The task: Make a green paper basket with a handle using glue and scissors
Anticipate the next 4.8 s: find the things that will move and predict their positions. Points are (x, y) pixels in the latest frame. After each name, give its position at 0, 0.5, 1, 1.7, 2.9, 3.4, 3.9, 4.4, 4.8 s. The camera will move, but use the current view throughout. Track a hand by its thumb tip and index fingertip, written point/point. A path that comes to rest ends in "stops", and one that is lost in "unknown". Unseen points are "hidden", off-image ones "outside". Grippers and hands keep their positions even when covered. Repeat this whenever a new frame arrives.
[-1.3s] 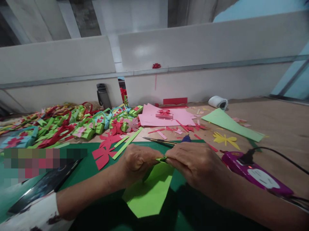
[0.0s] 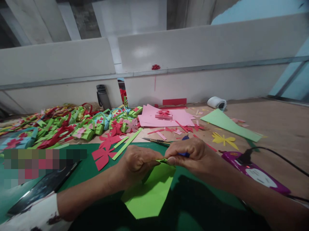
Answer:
folded green paper basket: (151, 192) (152, 193) (152, 188) (154, 190) (155, 195) (156, 188) (156, 187) (156, 187) (153, 178)
left hand: (160, 161)/(166, 162) (161, 160)/(166, 163) (161, 158)/(166, 162) (162, 158)/(165, 162) (165, 163)/(165, 165) (163, 157)/(164, 164) (162, 156)/(164, 163) (161, 155)/(164, 161) (156, 152)/(161, 154)
right hand: (166, 159)/(167, 167) (168, 156)/(170, 166) (171, 157)/(168, 167) (171, 155)/(169, 163) (172, 159)/(175, 168) (175, 157)/(170, 167) (172, 155)/(166, 163) (176, 155)/(163, 160) (174, 153)/(166, 156)

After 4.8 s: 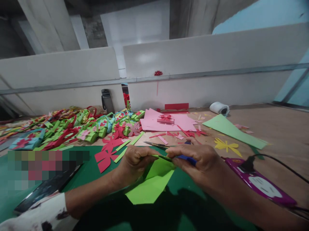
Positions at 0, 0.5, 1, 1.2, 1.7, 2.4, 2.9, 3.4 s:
folded green paper basket: (154, 182) (152, 183) (153, 178) (154, 177) (146, 152) (151, 178) (149, 187) (151, 179)
left hand: (157, 156)/(162, 158) (156, 170)/(161, 172) (152, 171)/(156, 170) (151, 170)/(155, 170) (153, 177)/(157, 176) (151, 169)/(157, 165) (160, 171)/(157, 172) (158, 167)/(158, 167)
right hand: (175, 157)/(166, 159) (174, 156)/(166, 152) (175, 159)/(174, 161) (173, 157)/(170, 157) (170, 158)/(164, 158) (170, 159)/(164, 159) (167, 171)/(165, 175) (170, 168)/(157, 168)

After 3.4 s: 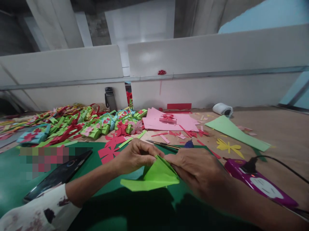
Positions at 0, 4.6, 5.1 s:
folded green paper basket: (155, 175) (154, 164) (154, 164)
blue hot glue gun: (189, 145) hidden (208, 144)
left hand: (162, 163)/(162, 164) (153, 154)/(163, 145) (154, 157)/(162, 148)

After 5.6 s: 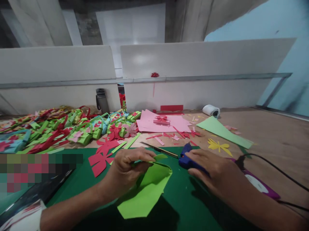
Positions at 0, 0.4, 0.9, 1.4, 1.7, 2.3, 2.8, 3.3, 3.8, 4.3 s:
folded green paper basket: (148, 190) (148, 193) (148, 195) (148, 195) (147, 195) (147, 194) (147, 193) (147, 198) (146, 197) (150, 195)
blue hot glue gun: (192, 160) (200, 162) stops
left hand: (150, 161)/(155, 163) (152, 164)/(158, 168) (150, 166)/(154, 163) (154, 170)/(161, 172) (152, 170)/(160, 175) (152, 171)/(161, 175) (155, 173)/(163, 179) (159, 171)/(157, 180) (155, 169)/(156, 175) (158, 180)/(153, 187)
right hand: (193, 165)/(185, 156) (170, 169)/(168, 173) (168, 166)/(166, 168) (172, 168)/(166, 163) (170, 167)/(168, 176) (169, 169)/(165, 178) (168, 170)/(167, 178) (169, 174)/(169, 184) (168, 175)/(173, 186) (169, 177)/(174, 189)

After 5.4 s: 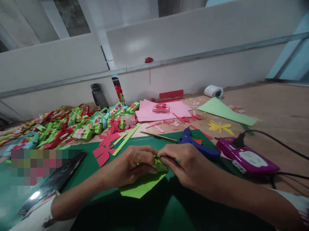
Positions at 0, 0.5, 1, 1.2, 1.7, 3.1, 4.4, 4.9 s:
folded green paper basket: (146, 180) (147, 178) (147, 184) (144, 176) (145, 182) (149, 186) (150, 161) (150, 148)
left hand: (157, 170)/(153, 177) (157, 172)/(151, 178) (158, 177)/(154, 184) (151, 158)/(155, 152) (151, 159)/(155, 162) (155, 165)/(163, 164) (137, 144)/(137, 147) (135, 136)/(133, 134)
right hand: (163, 158)/(162, 165) (165, 155)/(164, 162) (164, 159)/(167, 168) (166, 155)/(166, 164) (166, 159)/(164, 167) (171, 166)/(162, 166) (175, 156)/(165, 151) (183, 173)/(168, 165)

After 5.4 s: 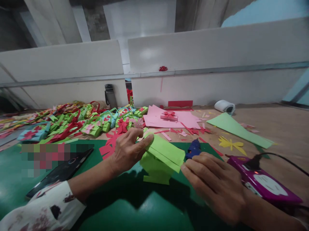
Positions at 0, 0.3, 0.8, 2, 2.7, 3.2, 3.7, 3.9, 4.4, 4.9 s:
folded green paper basket: (161, 156) (161, 156) (164, 148) (160, 136) (161, 140) (160, 140) (161, 140) (161, 140) (162, 140) (160, 146)
left hand: (145, 141)/(153, 136) (144, 141)/(151, 137) (146, 137)/(153, 130) (162, 152)/(160, 159) (170, 158)/(170, 160) (170, 158)/(172, 160) (171, 158)/(173, 161) (171, 158)/(172, 161) (175, 162)/(174, 162) (170, 151)/(163, 160)
right hand: (196, 182)/(180, 173) (186, 162)/(183, 163) (190, 166)/(182, 166) (172, 149)/(176, 164) (174, 155)/(173, 159) (175, 153)/(173, 159) (174, 155)/(173, 160) (174, 154)/(173, 159) (173, 154)/(172, 159) (172, 157)/(178, 169)

